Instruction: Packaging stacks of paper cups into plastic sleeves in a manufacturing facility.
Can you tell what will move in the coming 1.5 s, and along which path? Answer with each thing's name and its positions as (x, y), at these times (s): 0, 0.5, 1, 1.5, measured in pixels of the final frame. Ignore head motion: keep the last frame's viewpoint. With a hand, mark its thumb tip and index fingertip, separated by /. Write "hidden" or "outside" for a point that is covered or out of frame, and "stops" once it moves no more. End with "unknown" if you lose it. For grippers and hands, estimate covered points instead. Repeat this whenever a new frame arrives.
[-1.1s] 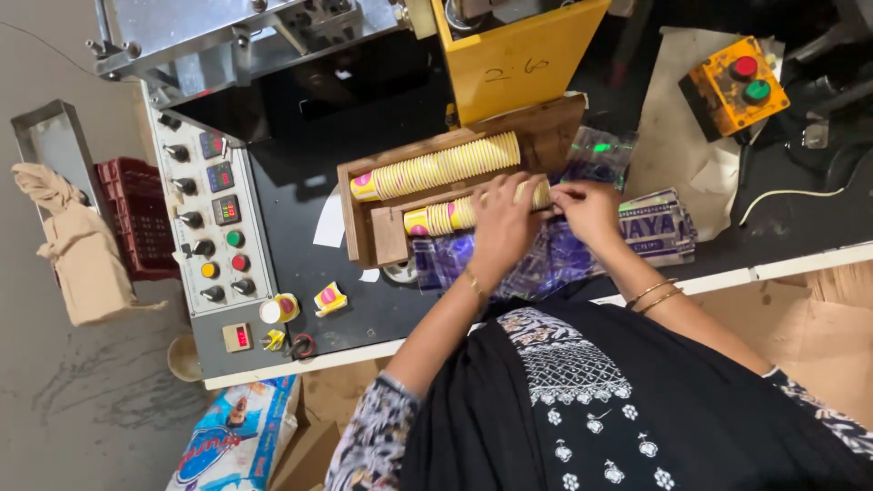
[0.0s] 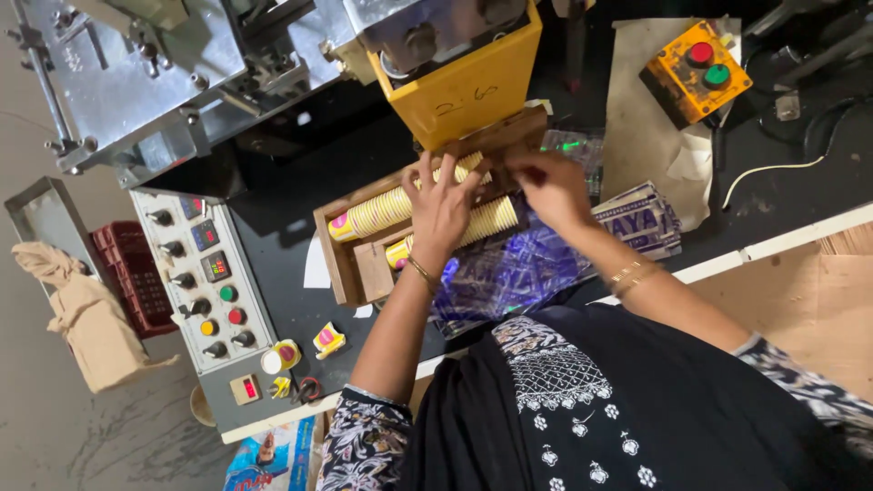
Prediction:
clear plastic sleeve with purple print: hidden (518, 264) (527, 283) (465, 257)
left hand: (474, 186)/(486, 161) (469, 229)/(465, 206) (494, 287)/(475, 279) (393, 298)/(392, 294)
right hand: (520, 173)/(515, 161) (551, 281)/(548, 272) (563, 274)/(567, 269) (575, 275)/(579, 254)

